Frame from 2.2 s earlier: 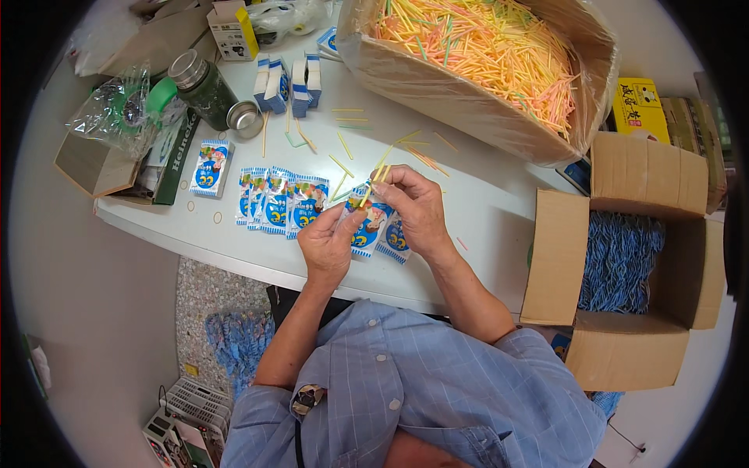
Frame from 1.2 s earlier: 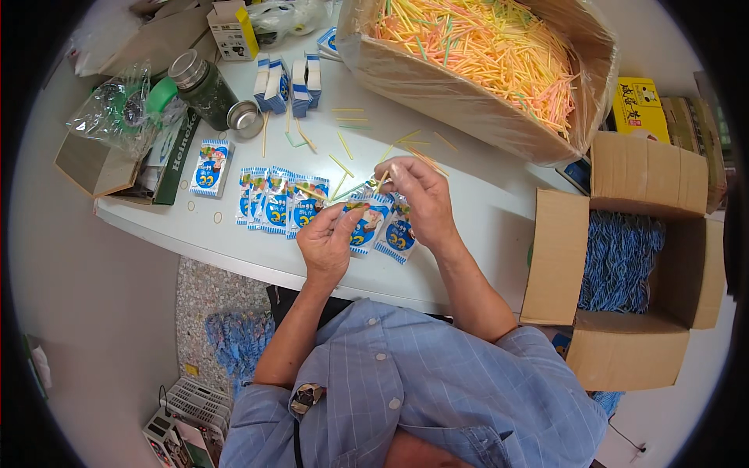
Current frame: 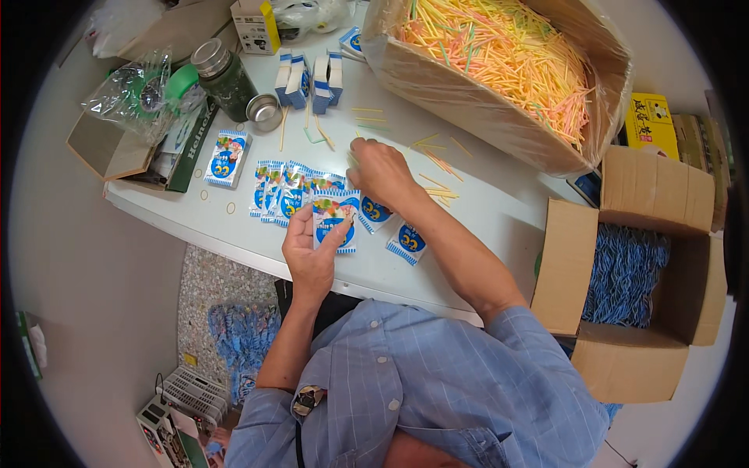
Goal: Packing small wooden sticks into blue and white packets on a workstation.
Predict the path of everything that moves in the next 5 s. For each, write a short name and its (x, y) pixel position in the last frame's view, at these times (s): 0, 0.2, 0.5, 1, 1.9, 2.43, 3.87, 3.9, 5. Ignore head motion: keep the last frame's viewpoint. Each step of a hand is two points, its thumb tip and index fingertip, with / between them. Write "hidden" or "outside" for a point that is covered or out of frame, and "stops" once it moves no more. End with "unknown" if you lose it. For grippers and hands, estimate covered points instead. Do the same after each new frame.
blue and white packet: (335, 221) (335, 228) (345, 226) (364, 230) (357, 235) (323, 204) stops
few yellow sticks: hidden hidden (378, 157) (376, 198) (360, 231) hidden hidden hidden hidden
bundle of yellow sticks: hidden hidden hidden hidden hidden hidden (523, 45) (523, 42) outside
left hand: (342, 223)/(325, 202) (338, 226)/(332, 211) (344, 227)/(341, 210) (360, 231)/(355, 211) (369, 244)/(363, 224) (324, 205)/(308, 196) (380, 205)/(366, 228) (384, 205)/(369, 228) (376, 205)/(368, 224)
right hand: (355, 166)/(358, 152) (358, 160)/(358, 149) (380, 156)/(375, 149) (384, 196)/(380, 188) (386, 237)/(384, 227) (397, 201)/(395, 178) (496, 33)/(500, 30) (506, 14)/(511, 14) outside

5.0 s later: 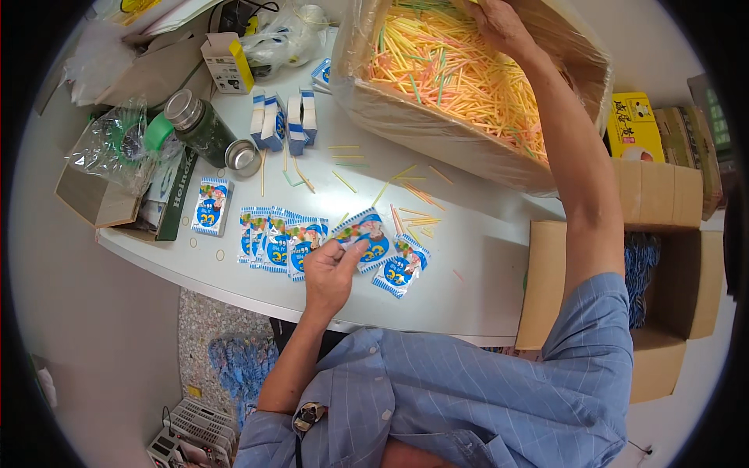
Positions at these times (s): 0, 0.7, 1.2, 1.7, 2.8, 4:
blue and white packet: (364, 240) (380, 192) (304, 205) (346, 229) (365, 267) (321, 250)
bundle of yellow sticks: (474, 6) (369, 252) (378, 159) (395, 171) (379, 223) hidden
left hand: (362, 245)/(355, 263) (379, 192)/(384, 186) (297, 204)/(299, 201) (344, 230)/(342, 247) (367, 256)/(365, 239) (324, 240)/(312, 233)
right hand: (471, 8)/outside (349, 234)/(350, 251) (372, 160)/(367, 160) (399, 156)/(381, 156) (370, 226)/(354, 222) (362, 210)/(363, 205)

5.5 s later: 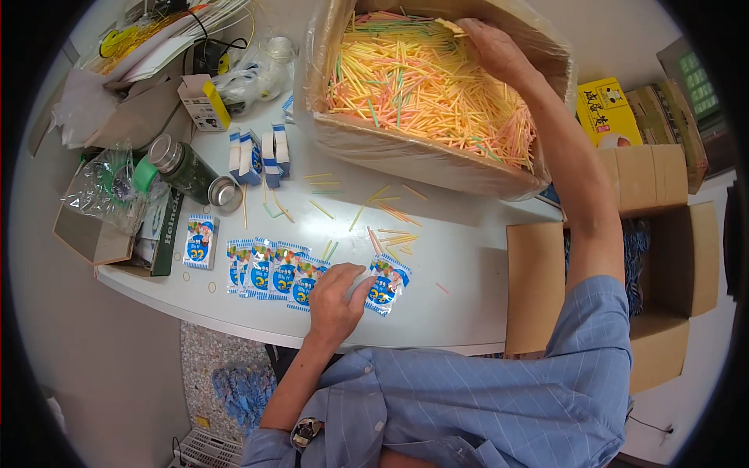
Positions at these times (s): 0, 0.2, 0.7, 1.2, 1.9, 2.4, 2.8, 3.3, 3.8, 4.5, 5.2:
blue and white packet: (384, 284) (384, 284) (384, 284) (384, 284) (385, 278) (352, 270) (356, 267) (365, 279) (360, 279) (361, 284) (363, 286)
bundle of yellow and green sticks: (452, 28) (487, 16) (364, 272) (359, 187) (371, 204) (409, 212) (402, 232) (404, 235) (401, 234) (398, 241) (389, 251)
left hand: (370, 281)/(363, 271) (352, 264)/(344, 252) (343, 239)/(361, 237) (353, 271)/(337, 258) (377, 280)/(366, 279) (341, 265)/(346, 266) (354, 267)/(357, 264) (358, 278)/(361, 275) (350, 278)/(354, 276) (351, 285)/(354, 284) (355, 285)/(358, 279)
right hand: (465, 37)/(459, 24) (482, 31)/(480, 32) (344, 270)/(341, 280) (354, 193)/(351, 191) (367, 199)/(362, 197) (418, 198)/(411, 195) (411, 218)/(404, 214) (414, 222)/(404, 217) (412, 219)/(402, 213) (407, 229)/(395, 221) (399, 241)/(385, 238)

